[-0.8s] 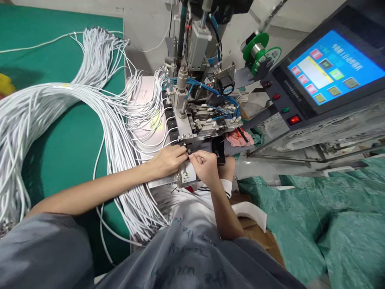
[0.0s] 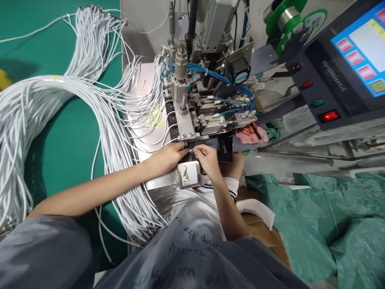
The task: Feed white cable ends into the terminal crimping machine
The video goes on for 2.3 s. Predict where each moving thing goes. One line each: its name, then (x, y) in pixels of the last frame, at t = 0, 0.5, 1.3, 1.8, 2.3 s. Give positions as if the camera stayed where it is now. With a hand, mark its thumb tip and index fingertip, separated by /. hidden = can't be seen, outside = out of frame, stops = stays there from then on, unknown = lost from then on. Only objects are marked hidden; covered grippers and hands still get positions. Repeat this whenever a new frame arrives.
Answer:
single white cable: (170, 141) (171, 142) (163, 145) stops
left hand: (180, 155)/(186, 153) (182, 155)/(188, 150) (170, 157)/(170, 159) (166, 150)/(173, 138) (170, 154)/(173, 140)
right hand: (194, 148)/(193, 150) (193, 149)/(194, 154) (208, 143)/(206, 148) (219, 148)/(235, 140) (219, 150)/(238, 139)

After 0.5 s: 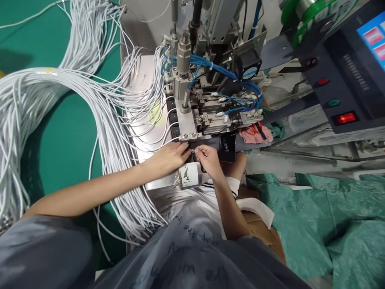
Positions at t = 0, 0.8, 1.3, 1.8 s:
single white cable: (171, 141) (163, 145) (161, 141) (162, 142)
left hand: (183, 155)/(189, 150) (171, 157)/(170, 159) (166, 150)/(174, 138) (170, 155)/(174, 140)
right hand: (195, 149)/(195, 154) (211, 143)/(208, 148) (221, 148)/(238, 140) (221, 149)/(242, 139)

